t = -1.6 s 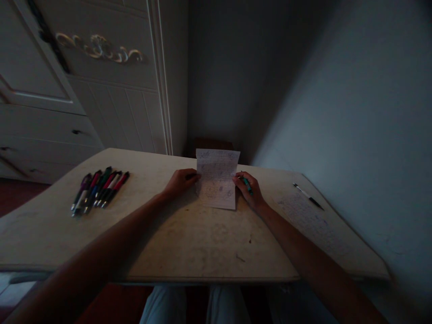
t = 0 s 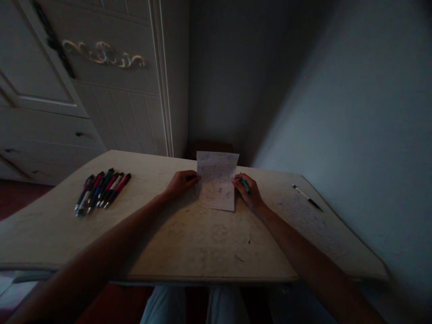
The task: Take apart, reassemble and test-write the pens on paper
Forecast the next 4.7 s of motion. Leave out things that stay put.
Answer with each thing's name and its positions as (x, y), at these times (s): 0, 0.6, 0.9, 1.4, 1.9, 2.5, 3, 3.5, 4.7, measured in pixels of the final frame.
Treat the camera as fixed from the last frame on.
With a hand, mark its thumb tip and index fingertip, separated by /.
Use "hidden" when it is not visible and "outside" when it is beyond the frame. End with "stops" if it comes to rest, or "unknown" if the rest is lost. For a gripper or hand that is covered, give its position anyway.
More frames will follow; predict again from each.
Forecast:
right hand: (233, 180)/(234, 181) (233, 180)/(234, 182) (233, 180)/(234, 182) (233, 180)/(233, 182) (233, 180)/(233, 182) (233, 180)/(233, 182) (233, 180)/(233, 182) (233, 181)/(233, 183) (239, 176)/(243, 170)

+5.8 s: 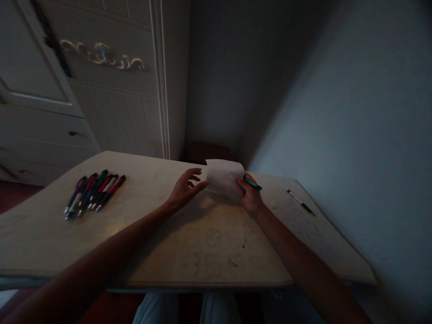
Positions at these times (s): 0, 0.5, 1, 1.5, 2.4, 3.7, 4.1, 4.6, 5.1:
small scribbled paper sheet: (224, 179) (224, 195) (220, 193) (217, 205) (222, 210) stops
green pen: (252, 183) (246, 183) (245, 183) (257, 181) (251, 180) (227, 205) (226, 206) (225, 204) (247, 181)
left hand: (207, 181)/(203, 173) (205, 182)/(203, 182) (202, 181)/(198, 175) (201, 183)/(200, 179) (207, 197)/(208, 191) (208, 200)/(208, 190) (207, 197)/(208, 189) (205, 194)/(208, 189) (204, 194)/(207, 189)
right hand: (237, 178)/(238, 174) (234, 182)/(237, 174) (233, 185)/(236, 173) (251, 171)/(250, 168) (240, 175)/(237, 180) (214, 209)/(213, 209) (213, 209)/(211, 211) (213, 206)/(213, 207) (236, 178)/(234, 181)

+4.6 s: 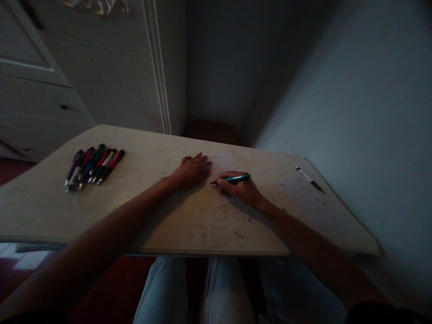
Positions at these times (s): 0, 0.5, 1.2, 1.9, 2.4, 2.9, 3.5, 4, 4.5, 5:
green pen: (232, 179) (256, 155) (283, 159) (299, 170) (299, 175) (298, 180) stops
white pen with black grip: (74, 176) (74, 176) (74, 176) (74, 176) (74, 176) (60, 174) (47, 180) (210, 160) (216, 159) (210, 158)
left hand: (209, 171)/(212, 165) (209, 171)/(211, 166) (204, 163)/(207, 163) (167, 167)/(168, 168) (75, 176)/(69, 175) (59, 192)/(57, 186) (46, 191)/(42, 187) (197, 157)/(195, 155) (205, 161)/(203, 160) (195, 151)/(196, 158)
right hand: (218, 181)/(218, 182) (244, 152)/(242, 156) (285, 151)/(278, 154) (304, 168)/(298, 172) (289, 170)/(284, 167) (199, 186)/(195, 186) (193, 180)/(191, 182) (232, 150)/(230, 170) (236, 147)/(237, 165) (232, 150)/(229, 168)

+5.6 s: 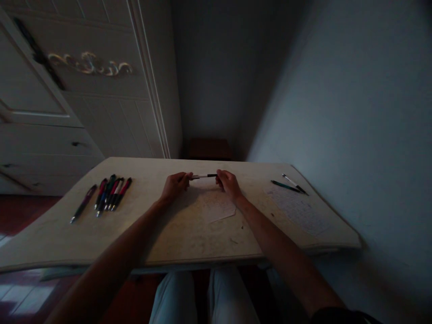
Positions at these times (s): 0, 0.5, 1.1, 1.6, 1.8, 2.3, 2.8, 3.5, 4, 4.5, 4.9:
white pen with black grip: (203, 176) (202, 176) (198, 175) (194, 174) (194, 174) (196, 175) stops
left hand: (192, 173)/(191, 183) (193, 174)/(190, 168) (186, 168)/(184, 182) (183, 168)/(183, 175) (184, 169)/(185, 174) (185, 170)/(186, 173) (191, 175)/(191, 175) (190, 171)/(189, 178) (189, 170)/(185, 186) (192, 173)/(189, 180) (196, 178)/(193, 171)
right hand: (218, 169)/(217, 180) (217, 169)/(216, 178) (212, 175)/(214, 174) (220, 178)/(215, 177) (220, 180)/(212, 179) (221, 173)/(216, 171) (207, 182)/(205, 176) (207, 180)/(206, 181) stops

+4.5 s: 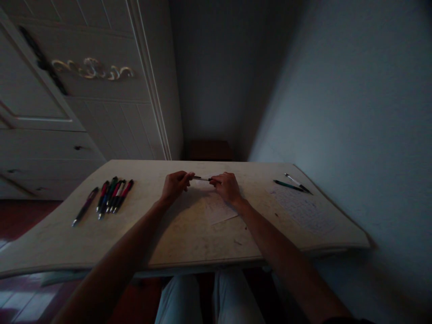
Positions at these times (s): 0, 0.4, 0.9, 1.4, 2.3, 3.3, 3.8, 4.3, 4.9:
white pen with black grip: (200, 178) (200, 176) (200, 177) (200, 178) (199, 179) (198, 180) (191, 178) stops
black pen grip section: hidden hidden hidden hidden hidden (213, 181) (220, 176) (222, 179) (222, 180)
left hand: (193, 174)/(191, 181) (198, 178)/(194, 172) (197, 179)/(193, 170) (195, 176)/(193, 175) (195, 176)/(193, 181) (192, 175)/(190, 184) (188, 174)/(186, 178) stops
right hand: (210, 181)/(207, 182) (211, 181)/(208, 181) (211, 181)/(209, 181) (211, 182)/(209, 181) (211, 182)/(209, 182) (212, 181)/(210, 180) (220, 177)/(217, 176) (221, 180)/(219, 179) (223, 180)/(220, 180)

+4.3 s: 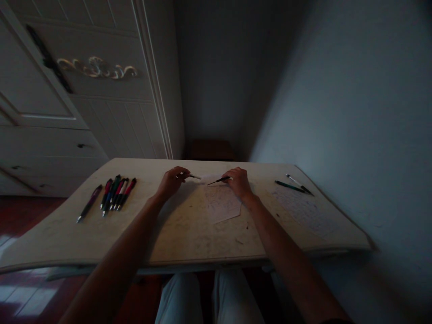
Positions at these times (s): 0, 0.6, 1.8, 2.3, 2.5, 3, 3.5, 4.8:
black pen grip section: (223, 179) (224, 180) (222, 183) (226, 177) (230, 171) (234, 175) (232, 179) (232, 179)
thin ink refill: (212, 183) (211, 184) (207, 185) (204, 188) stops
left hand: (189, 174)/(189, 174) (189, 177)/(190, 176) (196, 185)/(197, 185) (194, 189)/(194, 188) (195, 187)/(193, 186) (183, 174)/(176, 183) (194, 187)/(192, 186) unknown
right hand: (223, 180)/(221, 179) (225, 180)/(222, 180) (222, 183)/(219, 182) (227, 178)/(223, 177) (230, 172)/(227, 169) (235, 175)/(233, 174) (232, 169)/(227, 168) (258, 162)/(253, 175)

